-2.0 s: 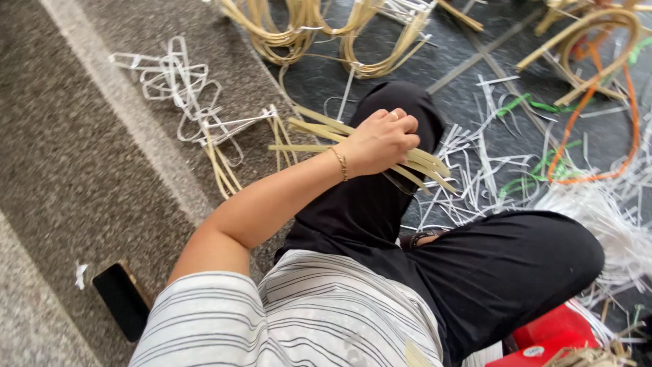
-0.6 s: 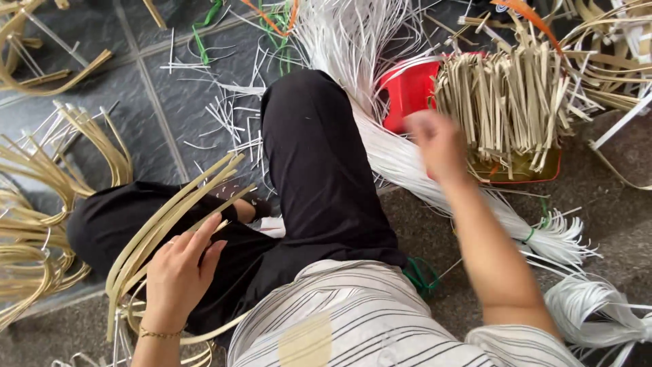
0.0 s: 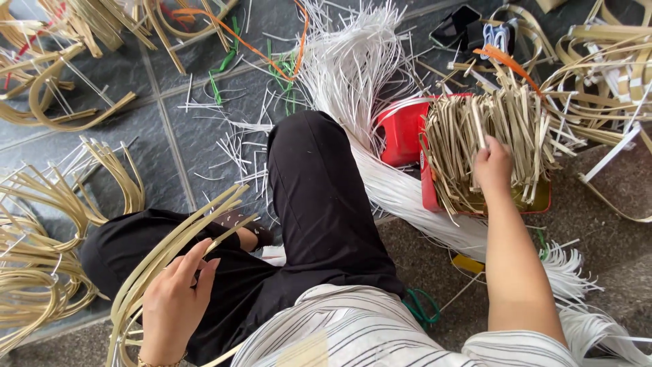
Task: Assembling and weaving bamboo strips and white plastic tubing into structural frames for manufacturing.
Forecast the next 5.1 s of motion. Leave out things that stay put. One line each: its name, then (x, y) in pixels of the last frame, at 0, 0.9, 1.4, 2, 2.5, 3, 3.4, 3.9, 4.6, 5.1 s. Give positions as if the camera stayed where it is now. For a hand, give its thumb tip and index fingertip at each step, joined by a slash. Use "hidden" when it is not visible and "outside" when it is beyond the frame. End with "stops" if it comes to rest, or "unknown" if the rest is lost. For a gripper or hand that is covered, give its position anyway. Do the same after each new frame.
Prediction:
long flexible bamboo strip: (126, 347) hidden hidden hidden outside outside outside outside (130, 321) (126, 326)
short bamboo strip with bent ends: (480, 133) (358, 178) (240, 223) (243, 217) (305, 195) (262, 258) (258, 269) (255, 277) (254, 273) (253, 271)
right hand: (482, 147)/(484, 138) (246, 282)/(220, 275) (239, 229)/(229, 228) (247, 198)/(241, 200) (307, 190)/(303, 198) (256, 259)/(257, 260) (250, 268)/(253, 269) (254, 273)/(258, 273) (380, 157)/(382, 156) (397, 185)/(400, 179)

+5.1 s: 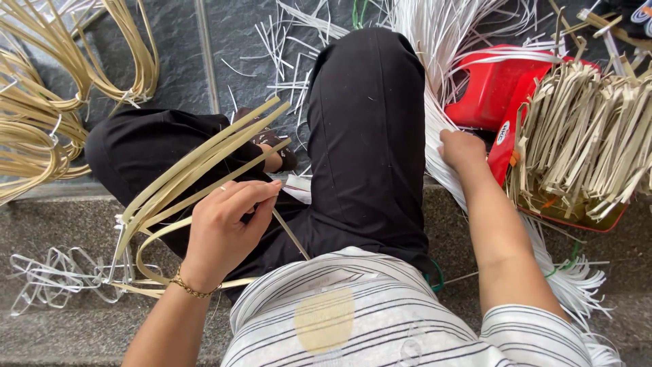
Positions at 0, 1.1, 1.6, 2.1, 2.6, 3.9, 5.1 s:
long flexible bamboo strip: (142, 265) (132, 298) (148, 304) (147, 296) (147, 293) (136, 293) (151, 290)
short bamboo strip with bent ends: (288, 230) (283, 246) (283, 238) (284, 234) (283, 232) (281, 234) (286, 229)
long white plastic strip: (444, 151) (386, 90) (410, 95) (302, 128) (291, 160) (318, 134) (279, 200)
left hand: (275, 198)/(278, 190) (285, 217)/(285, 209) (278, 206)/(278, 201) (280, 202)/(281, 187) (283, 201)/(285, 190) (283, 197)/(275, 194) (266, 203)/(274, 190)
right hand: (440, 152)/(445, 146) (330, 166)/(329, 157) (572, 28)/(568, 42) (318, 179)/(316, 171) (293, 204)/(284, 202) (295, 199)/(307, 193) (287, 213)/(276, 205)

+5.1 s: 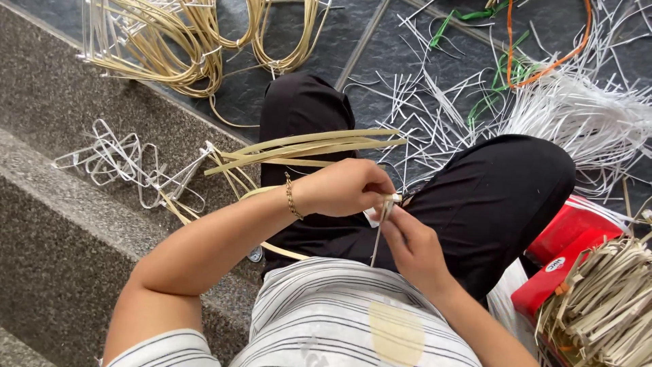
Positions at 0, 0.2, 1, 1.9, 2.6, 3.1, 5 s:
long flexible bamboo strip: (244, 209) (238, 210) (237, 218) (258, 243) (258, 242) (234, 211) (275, 277)
short bamboo strip with bent ends: (379, 232) (379, 230) (385, 233) (374, 233) (376, 232) (373, 224) (437, 251)
long white plastic strip: (388, 207) (394, 210) (401, 198) (385, 205) (503, 233) (477, 193) (514, 197)
left hand: (380, 202)/(388, 197) (384, 201)/(393, 196) (393, 218)/(396, 212) (373, 208)/(377, 201) (383, 203)/(389, 199) (384, 191)/(375, 182) (443, 205)/(437, 197)
right hand: (389, 221)/(380, 210) (394, 230)/(395, 221) (404, 208)/(409, 206) (361, 215)/(358, 216) (619, 235)/(608, 243) (478, 216)/(469, 220) (505, 208)/(476, 200)

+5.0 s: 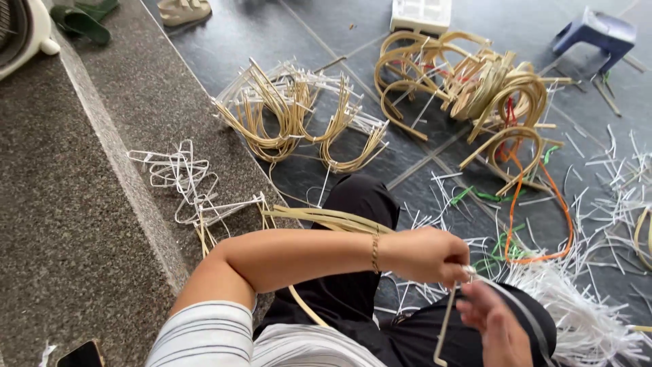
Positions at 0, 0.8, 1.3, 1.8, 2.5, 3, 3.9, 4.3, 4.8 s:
long flexible bamboo strip: (291, 290) (278, 287) (290, 249) (303, 237) (311, 233) (322, 230) (319, 231) (317, 230) (310, 227)
short bamboo strip with bent ends: (446, 318) (461, 289) (441, 275) (435, 292) (435, 300) (448, 312) (458, 304) (446, 278) (421, 298)
long white plastic strip: (514, 301) (464, 328) (424, 313) (478, 311) (482, 284) (404, 254) (404, 269) (491, 312) (491, 283)
left hand: (464, 278)/(456, 272) (414, 259)/(414, 255) (397, 241)/(388, 228) (394, 245)/(397, 242) (397, 258)/(392, 250) (406, 259)/(409, 252) (414, 263)/(405, 253) (414, 250)/(410, 245) (397, 255)/(400, 261)
right hand: (499, 314)/(474, 299) (421, 347)/(418, 335) (519, 320)/(509, 303) (419, 247)/(418, 252) (430, 257)/(418, 260) (403, 250)/(389, 252) (387, 297)/(371, 296) (428, 317)/(413, 302) (555, 320)/(542, 298)

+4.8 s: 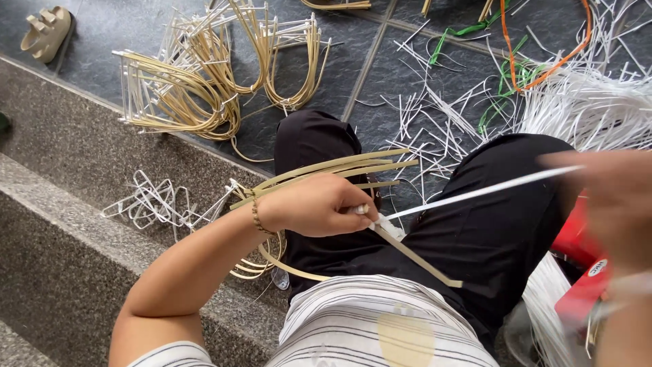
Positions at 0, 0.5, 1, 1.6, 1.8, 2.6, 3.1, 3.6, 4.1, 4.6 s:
long flexible bamboo strip: (263, 250) (265, 247) (265, 249) (263, 256) (275, 264) (281, 260) (274, 266) (282, 266) stops
short bamboo strip with bent ends: (410, 253) (410, 259) (414, 230) (411, 209) (423, 254) (428, 260) (406, 214) (412, 224) (425, 227) (415, 229)
long white plastic strip: (484, 191) (394, 226) (438, 222) (445, 246) (434, 276) (398, 204) (389, 223) (396, 233) (396, 238) (390, 235)
left hand: (364, 224)/(374, 224) (368, 231)/(375, 229) (366, 212)/(362, 210) (369, 206)/(353, 203) (367, 243)/(350, 228) (376, 239)/(367, 228) (377, 217)/(367, 212) (379, 221)/(368, 219) (385, 221)/(373, 218) (370, 217)/(360, 218)
right hand: (582, 185)/(558, 167) (402, 219)/(396, 209) (411, 195)/(401, 207) (386, 252)/(371, 235) (388, 227)/(369, 204) (402, 200)/(394, 198) (406, 249)/(403, 246) (422, 267)/(405, 257) (415, 270)/(401, 261) (405, 276)/(393, 261)

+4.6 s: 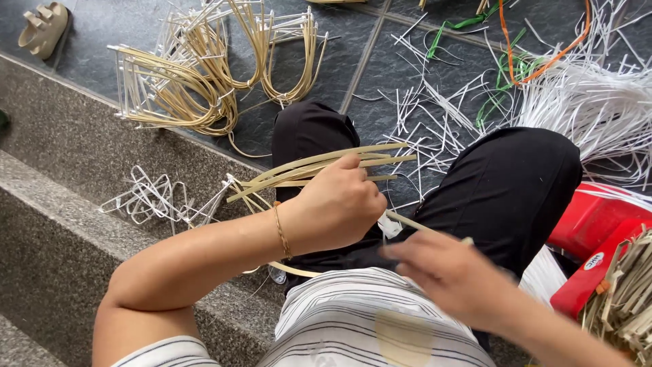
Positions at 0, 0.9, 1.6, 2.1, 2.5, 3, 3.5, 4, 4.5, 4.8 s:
long flexible bamboo strip: (275, 264) (289, 268) (266, 223) (264, 222) (269, 215) (267, 216) (265, 218) (261, 218) stops
short bamboo strip with bent ends: (411, 223) (405, 225) (415, 253) (410, 246) (410, 235) (408, 238) (403, 243) (390, 236) (381, 220) (387, 232)
long white plastic strip: (385, 230) (397, 240) (401, 224) (396, 222) (395, 235) (397, 235) (400, 220) (404, 209) (399, 216) (397, 216)
left hand: (365, 213)/(355, 213) (369, 220)/(361, 221) (385, 245)/(375, 241) (385, 235)/(372, 234) (385, 231)/(379, 232) (389, 236)/(374, 232) (384, 238)/(373, 234) (385, 245)/(372, 238) (370, 228)/(360, 225) (384, 239)/(373, 235)
right hand: (401, 272)/(389, 256) (420, 275)/(420, 276) (408, 219)/(402, 220) (396, 221)/(394, 224) (388, 265)/(377, 259) (392, 258)/(386, 256) (402, 223)/(401, 226) (411, 210)/(405, 214) (424, 207)/(422, 217) (401, 214)/(401, 221)

